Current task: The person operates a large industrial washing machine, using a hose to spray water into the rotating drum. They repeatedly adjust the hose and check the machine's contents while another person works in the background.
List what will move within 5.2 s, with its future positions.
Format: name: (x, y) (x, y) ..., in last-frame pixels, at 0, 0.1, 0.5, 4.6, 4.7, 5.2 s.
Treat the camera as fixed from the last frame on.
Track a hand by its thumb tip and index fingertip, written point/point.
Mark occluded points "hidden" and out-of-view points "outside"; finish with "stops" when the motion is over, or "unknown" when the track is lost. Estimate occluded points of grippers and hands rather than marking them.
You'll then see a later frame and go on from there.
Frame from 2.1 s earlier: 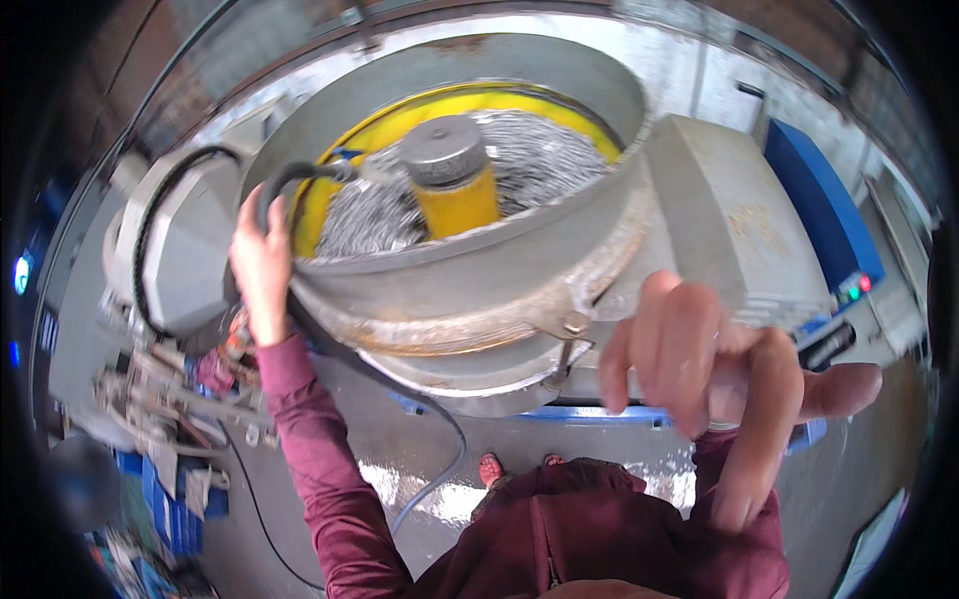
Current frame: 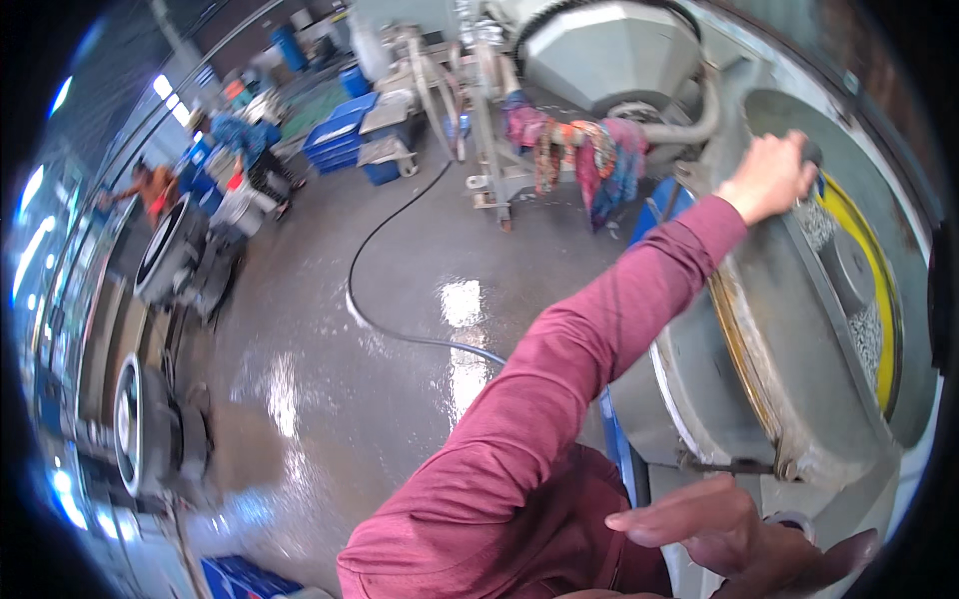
left hand: (810, 175)/(797, 144) (810, 173)/(798, 146) (804, 170)/(792, 145) (811, 180)/(806, 167) (803, 173)/(798, 148) (807, 168)/(797, 140)
right hand: outside/(671, 553) (820, 578)/(673, 588) unknown

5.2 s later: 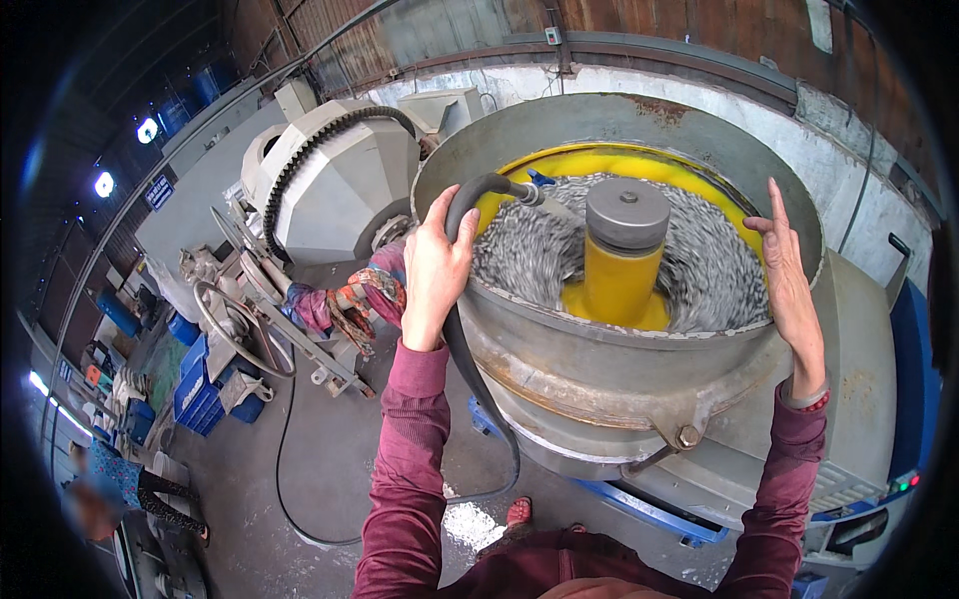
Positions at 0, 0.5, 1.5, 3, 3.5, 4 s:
black water hose with nozzle: (469, 193) (467, 193) (463, 196) (443, 178) stops
left hand: (475, 212)/(456, 191) (473, 208)/(456, 188) (469, 211)/(452, 188) (438, 195)/(429, 176) stops
right hand: (773, 232)/(773, 184) (773, 231)/(777, 180) (828, 234)/(812, 184) (781, 237)/(804, 191) (781, 233)/(793, 192) (802, 223)/(796, 193)

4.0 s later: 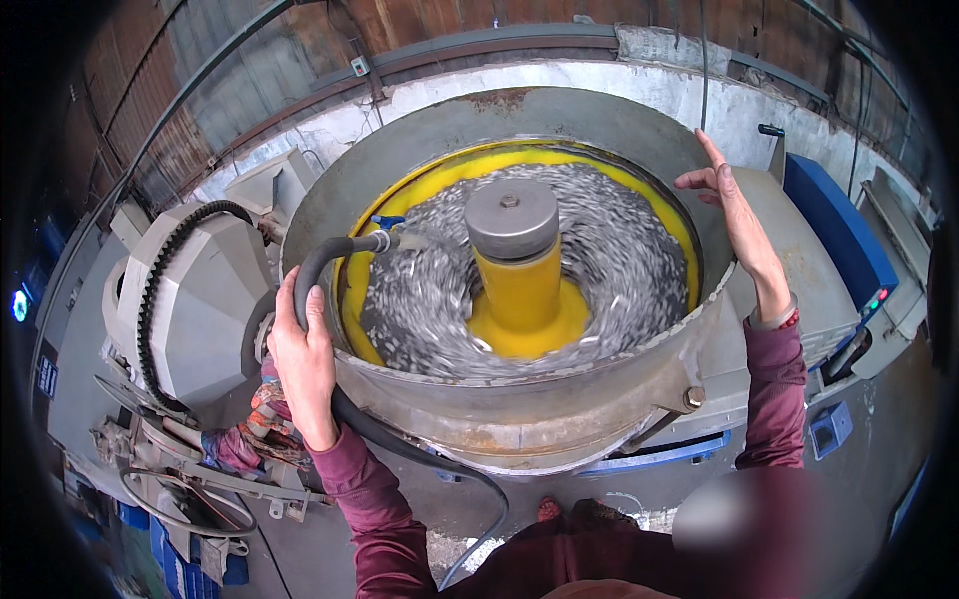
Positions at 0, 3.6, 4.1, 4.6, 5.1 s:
left hand: (310, 289)/(293, 270) (272, 282)/(275, 263) (312, 281)/(292, 261) (316, 286)/(296, 266) (313, 288)/(298, 273)

